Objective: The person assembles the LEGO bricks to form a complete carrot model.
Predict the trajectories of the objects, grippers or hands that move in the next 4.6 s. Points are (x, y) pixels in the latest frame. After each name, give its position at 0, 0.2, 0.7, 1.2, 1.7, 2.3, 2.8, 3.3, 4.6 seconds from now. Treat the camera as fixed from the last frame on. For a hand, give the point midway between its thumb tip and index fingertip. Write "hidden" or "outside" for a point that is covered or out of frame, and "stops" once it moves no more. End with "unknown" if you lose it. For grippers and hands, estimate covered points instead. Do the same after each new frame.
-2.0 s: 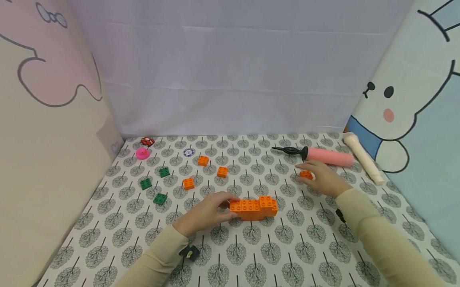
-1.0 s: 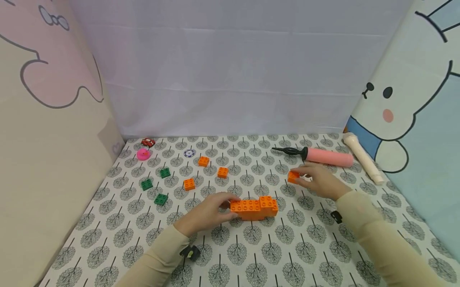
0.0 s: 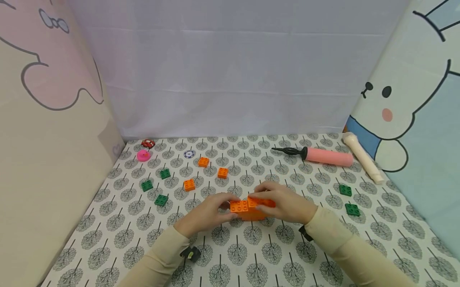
orange square brick: (189, 185) (189, 185) (189, 185) (189, 185) (189, 185) (189, 185) (189, 185) (203, 185) (242, 202)
left hand: (238, 209) (238, 209) (238, 209) (238, 209) (238, 209) (232, 202) (191, 185) (205, 186) (243, 204)
right hand: (252, 202) (252, 202) (252, 203) (252, 204) (263, 204) stops

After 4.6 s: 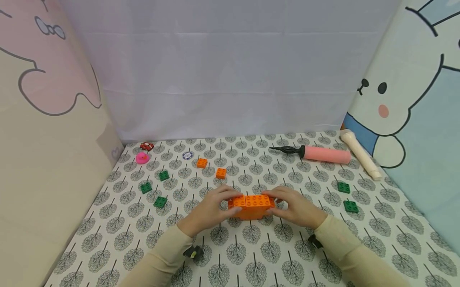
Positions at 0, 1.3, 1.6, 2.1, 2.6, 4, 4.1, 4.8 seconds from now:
orange square brick: (221, 173) (221, 173) (221, 175) (221, 171) (222, 175) (258, 197) stops
left hand: (241, 203) (239, 199) (226, 177) (225, 171) (225, 175) (261, 197) stops

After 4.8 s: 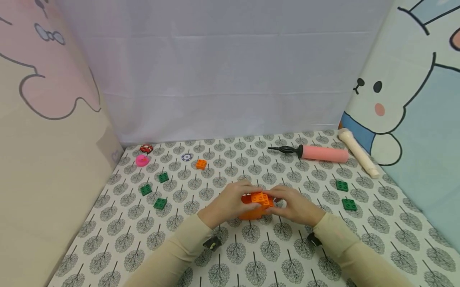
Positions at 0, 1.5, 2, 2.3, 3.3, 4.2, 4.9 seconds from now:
orange square brick: (201, 164) (201, 164) (203, 166) (215, 166) (243, 196) stops
left hand: (261, 198) (203, 162) (205, 166) (217, 166) (244, 197) (244, 199) (211, 194)

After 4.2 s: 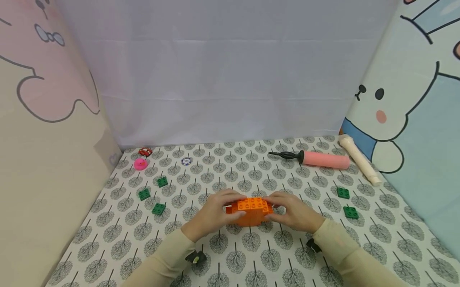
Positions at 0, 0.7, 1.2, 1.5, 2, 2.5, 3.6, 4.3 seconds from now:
green square brick: (158, 209) (158, 209) (159, 209) (159, 209) (204, 197) (237, 200) stops
left hand: (245, 206) (211, 200) (162, 210) (159, 210) (206, 199) (238, 202) (229, 194) (147, 193)

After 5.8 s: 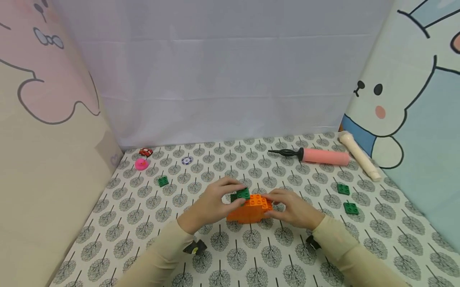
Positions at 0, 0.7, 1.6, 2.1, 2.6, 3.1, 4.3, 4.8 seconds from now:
green square brick: (351, 208) (351, 208) (351, 208) (351, 208) (351, 208) (350, 208) (262, 195) (262, 196)
right hand: (260, 204) (261, 205) (260, 204) (260, 204) (314, 201) (346, 210) (258, 197) (256, 200)

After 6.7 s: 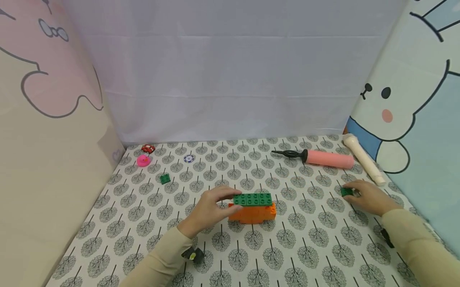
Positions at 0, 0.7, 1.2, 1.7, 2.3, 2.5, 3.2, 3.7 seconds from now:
green square brick: (346, 191) (309, 184) (274, 197) stops
left hand: (240, 201) (241, 202) (241, 202) (241, 202) (239, 200) (222, 188) (166, 177) (171, 178)
right hand: (341, 193) (304, 186) (269, 198) (266, 199) stops

